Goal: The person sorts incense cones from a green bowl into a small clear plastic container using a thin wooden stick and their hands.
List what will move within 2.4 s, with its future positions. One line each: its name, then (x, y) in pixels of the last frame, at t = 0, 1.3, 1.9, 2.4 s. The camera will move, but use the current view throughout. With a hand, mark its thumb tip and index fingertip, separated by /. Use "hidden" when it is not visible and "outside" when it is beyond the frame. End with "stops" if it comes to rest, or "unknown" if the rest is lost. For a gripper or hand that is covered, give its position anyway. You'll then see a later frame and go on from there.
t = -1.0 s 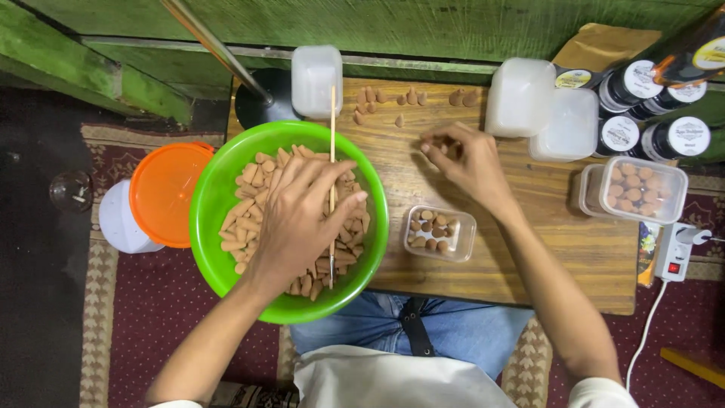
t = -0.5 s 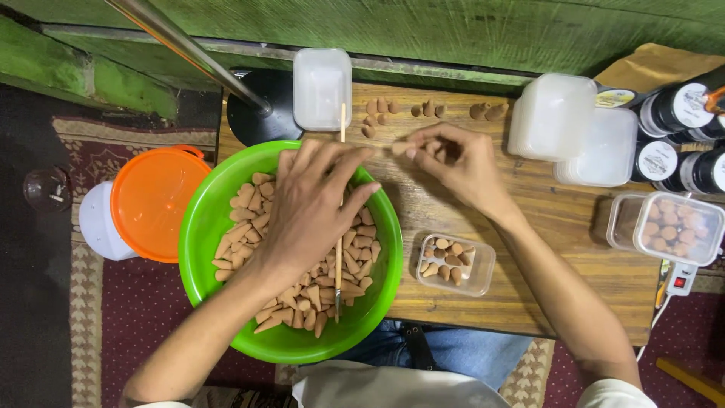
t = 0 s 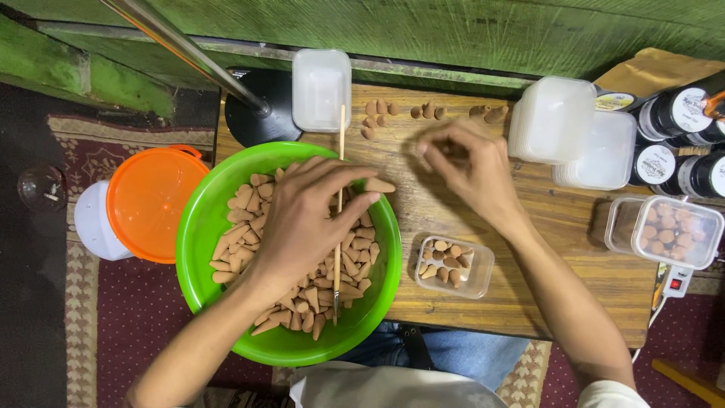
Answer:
tan incense cone: (418, 150) (464, 271) (497, 267) (489, 271)
tan incense cone: (379, 186) (405, 341) (434, 356) (435, 327)
left hand: (374, 197)/(377, 179) (402, 359)/(398, 324) (444, 370)/(432, 346) (436, 336)/(434, 318)
right hand: (421, 152)/(420, 146) (460, 277)/(465, 253) (514, 260)/(501, 255) (489, 279)/(507, 253)

